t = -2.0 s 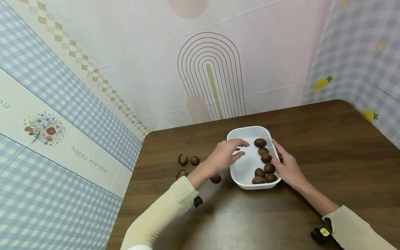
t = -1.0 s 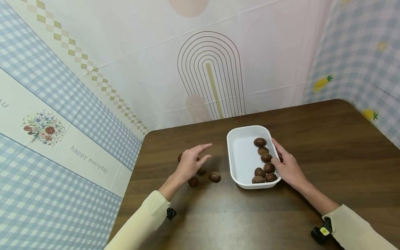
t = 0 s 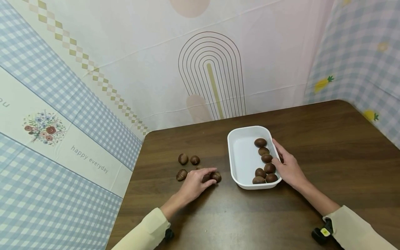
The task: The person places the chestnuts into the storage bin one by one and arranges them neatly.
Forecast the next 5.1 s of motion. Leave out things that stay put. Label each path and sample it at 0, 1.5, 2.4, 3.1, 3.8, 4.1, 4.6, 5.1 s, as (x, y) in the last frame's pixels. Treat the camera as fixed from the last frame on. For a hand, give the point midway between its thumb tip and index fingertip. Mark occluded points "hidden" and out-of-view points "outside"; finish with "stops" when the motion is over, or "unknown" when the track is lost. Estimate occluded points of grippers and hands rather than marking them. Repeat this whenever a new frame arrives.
brown chestnut: (216, 177) (214, 171) (222, 149) (241, 146) (254, 166) (254, 165) (256, 164) (258, 163)
left hand: (217, 175) (216, 170) (226, 149) (244, 146) (255, 156) (258, 162) (260, 162) (262, 161)

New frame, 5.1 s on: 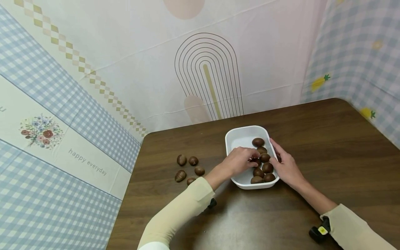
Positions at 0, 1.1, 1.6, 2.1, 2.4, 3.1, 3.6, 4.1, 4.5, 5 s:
brown chestnut: (181, 160) (181, 160) (181, 160) (181, 160) (181, 160) (182, 160) (181, 160) (183, 157) (184, 150) (196, 145)
left hand: (260, 160) (252, 148) (219, 135) (190, 143) (185, 148) (185, 157) (185, 158) (185, 155) (188, 149) (199, 143)

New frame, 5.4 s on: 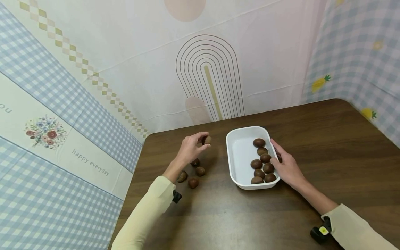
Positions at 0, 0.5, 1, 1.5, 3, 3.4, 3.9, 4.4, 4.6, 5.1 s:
brown chestnut: (207, 140) (223, 138) (235, 142) (245, 146) (253, 155) stops
left hand: (211, 139) (226, 136) (239, 141) (249, 145) (259, 151) (243, 136) (212, 130) (193, 138) (191, 144) (193, 154)

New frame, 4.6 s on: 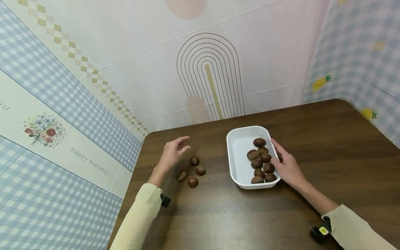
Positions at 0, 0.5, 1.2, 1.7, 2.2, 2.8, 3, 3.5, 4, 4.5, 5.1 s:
brown chestnut: (194, 160) (194, 160) (195, 160) (195, 159) (197, 151) (223, 155) (223, 155) (222, 155) (224, 157) (218, 149) (226, 140)
left hand: (191, 143) (193, 153) (197, 158) (197, 157) (200, 150) (210, 148) (215, 150) (226, 155) (231, 158) (223, 150) (231, 141)

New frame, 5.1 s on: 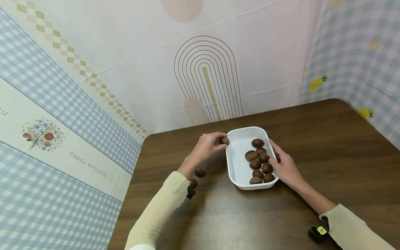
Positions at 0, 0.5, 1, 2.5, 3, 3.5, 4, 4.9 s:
brown chestnut: (224, 141) (236, 142) (246, 144) stops
left hand: (229, 141) (241, 142) (250, 144) (217, 139) (196, 157) (187, 169) (184, 174) (184, 175)

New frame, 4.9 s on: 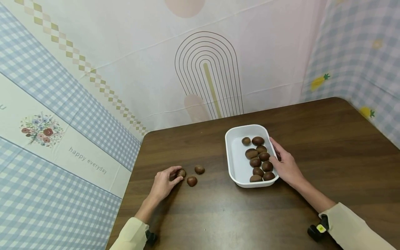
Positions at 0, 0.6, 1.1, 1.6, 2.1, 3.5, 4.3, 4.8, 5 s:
brown chestnut: (181, 174) (182, 166) (190, 153) (202, 144) (219, 137) (250, 142) (250, 143) stops
left hand: (184, 172) (185, 165) (194, 152) (206, 143) (223, 137) (253, 141) (254, 142) (252, 140) (247, 135)

